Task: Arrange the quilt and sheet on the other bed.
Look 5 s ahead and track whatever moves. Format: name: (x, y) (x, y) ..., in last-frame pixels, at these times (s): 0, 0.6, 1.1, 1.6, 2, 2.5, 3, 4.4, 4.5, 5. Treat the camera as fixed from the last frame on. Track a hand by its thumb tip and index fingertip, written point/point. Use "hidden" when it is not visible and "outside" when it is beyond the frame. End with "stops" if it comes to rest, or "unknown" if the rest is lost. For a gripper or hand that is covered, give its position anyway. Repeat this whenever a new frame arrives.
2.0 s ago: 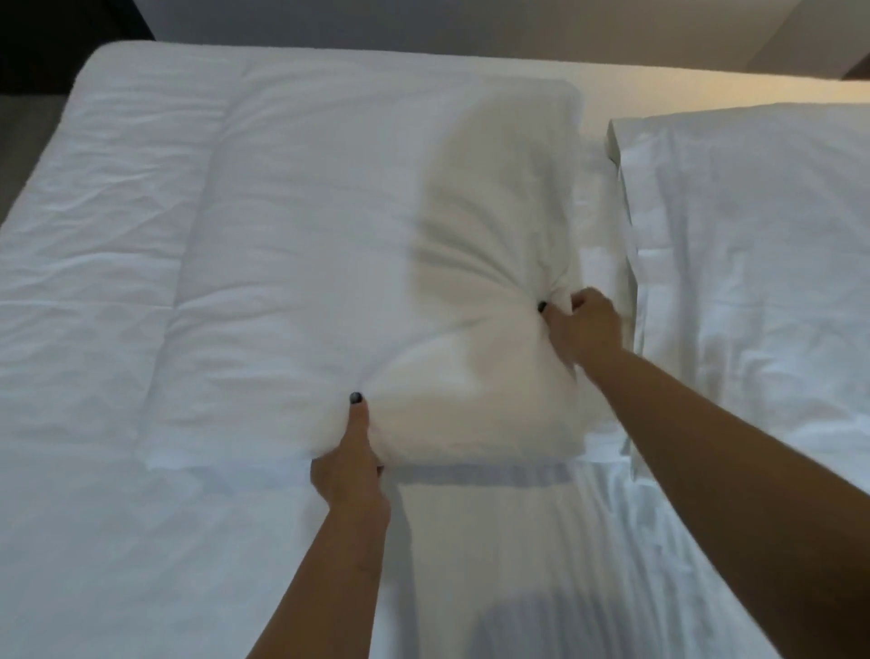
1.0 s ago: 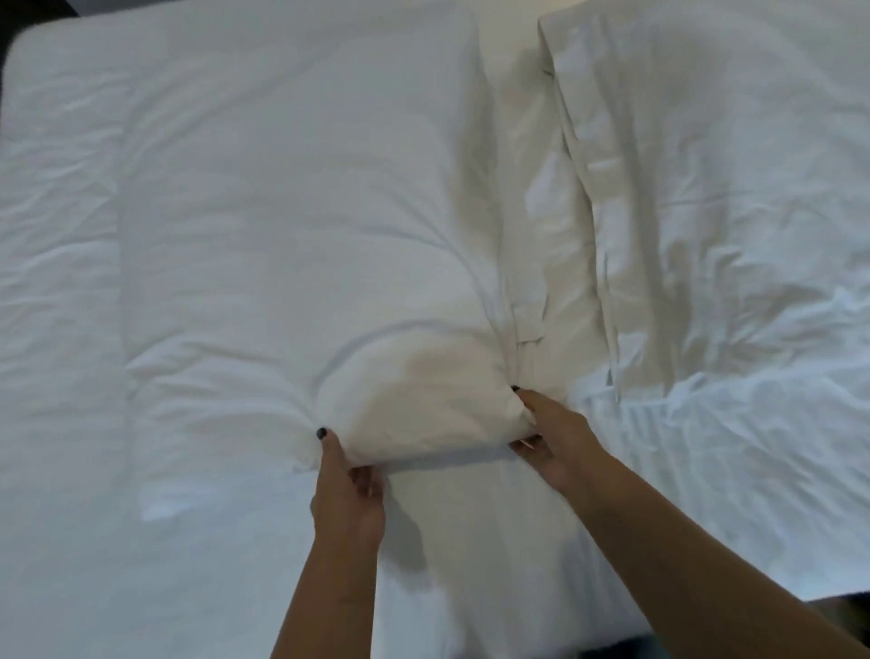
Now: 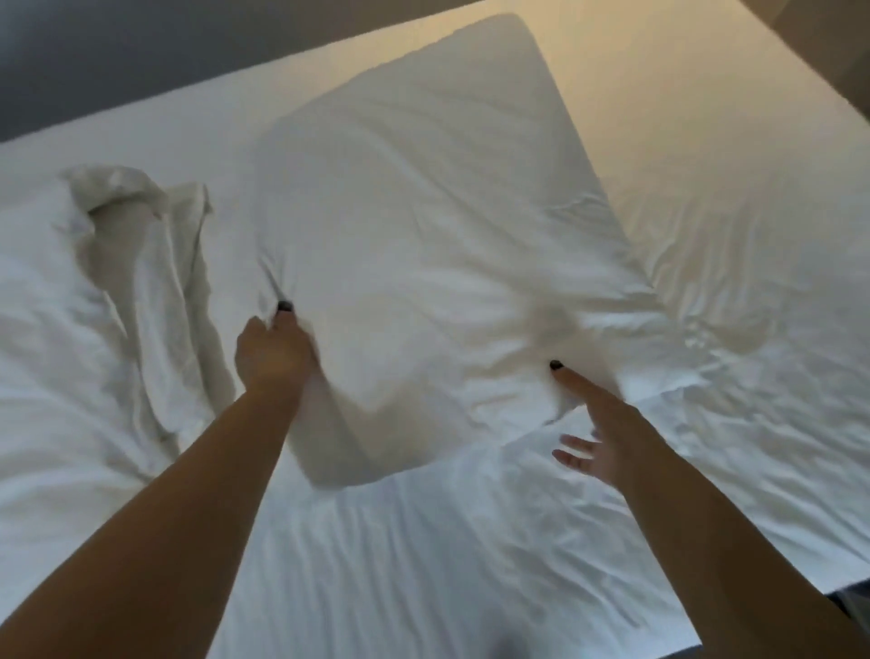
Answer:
white folded quilt: (353, 292) (408, 272) (314, 311) outside outside outside outside (101, 634) outside (144, 603)
left hand: (278, 310)/(265, 331) (430, 314)/(390, 271) (366, 328)/(335, 289) outside outside outside outside outside outside outside
right hand: (554, 361)/(578, 393) (597, 308)/(619, 309) (568, 256)/(593, 241) unknown

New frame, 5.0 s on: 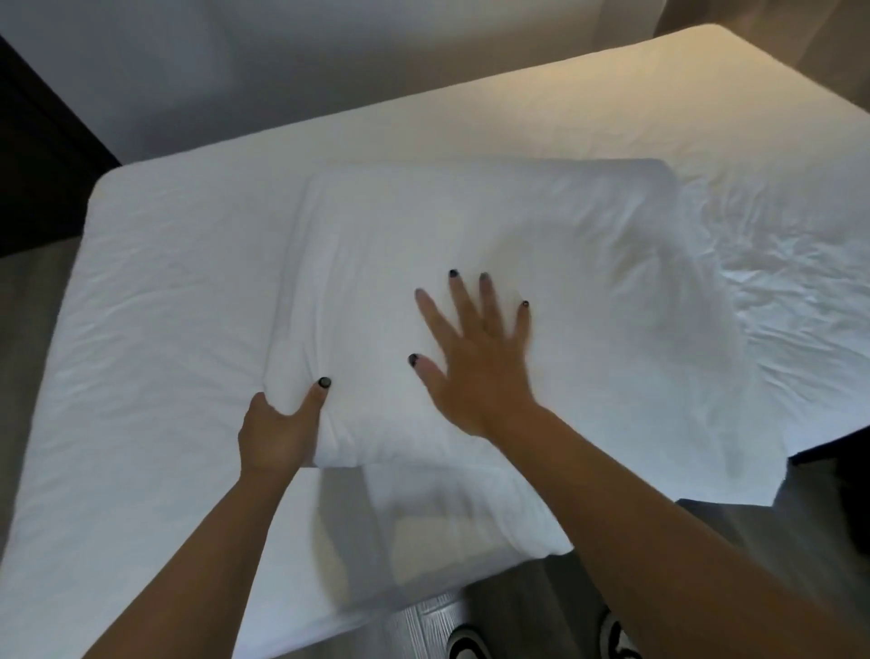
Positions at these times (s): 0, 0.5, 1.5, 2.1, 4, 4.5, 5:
left hand: (327, 377)/(286, 400) (435, 333)/(397, 285) (429, 349)/(395, 310) (399, 297)/(331, 296) unknown
right hand: (423, 352)/(434, 289) (483, 355)/(491, 307) (540, 235)/(563, 207) (540, 312)/(590, 270) unknown

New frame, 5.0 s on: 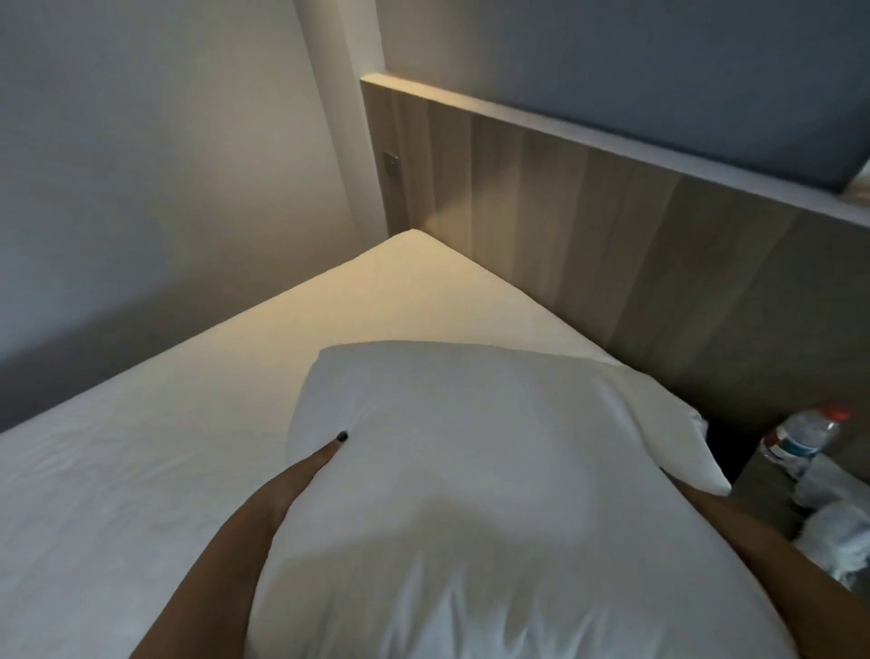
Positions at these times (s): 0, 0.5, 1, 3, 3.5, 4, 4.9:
white folded quilt: hidden (514, 322) (500, 319) (496, 342) (503, 357) (493, 322) (483, 330)

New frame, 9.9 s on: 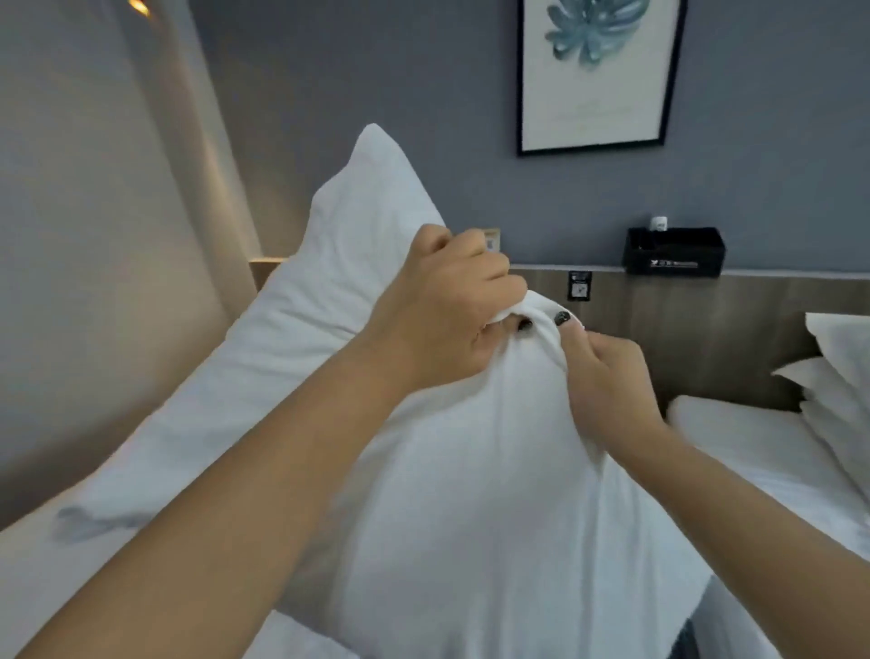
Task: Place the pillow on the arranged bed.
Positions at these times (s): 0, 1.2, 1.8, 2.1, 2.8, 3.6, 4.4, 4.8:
plump white pillow: (408, 448) (376, 281) (378, 283) (375, 284) (372, 329) (372, 321) (363, 321) (363, 321)
left hand: (498, 307)/(481, 315) (302, 296)/(303, 322) (327, 284)/(331, 309) (330, 289)/(333, 311) (363, 331)/(350, 342) (365, 326)/(341, 324) (357, 296)/(346, 289) (391, 300)/(382, 291)
right hand: (562, 321)/(593, 369) (386, 240)/(392, 231) (379, 241)/(392, 239) (371, 254)/(376, 252) (384, 313)/(405, 312) (381, 315)/(387, 311) (380, 285)/(385, 278) (415, 303)/(423, 291)

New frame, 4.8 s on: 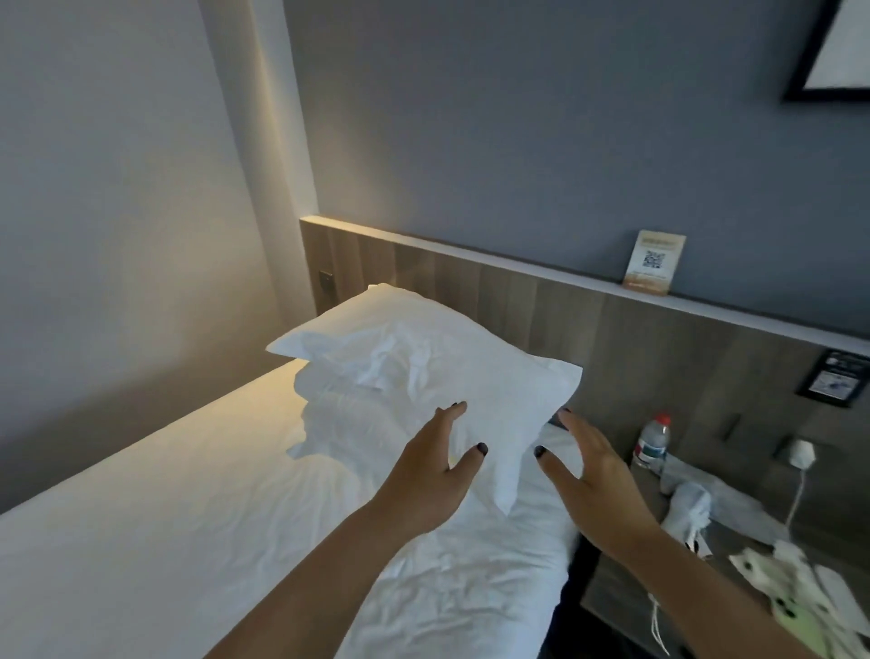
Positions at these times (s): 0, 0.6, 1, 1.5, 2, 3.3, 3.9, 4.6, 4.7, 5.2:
flat white pillow with loose case: hidden hidden hidden hidden hidden hidden outside (634, 442) (587, 432) (485, 296)
left hand: (482, 440)/(465, 396) outside unknown
right hand: (538, 450)/(558, 409) outside unknown

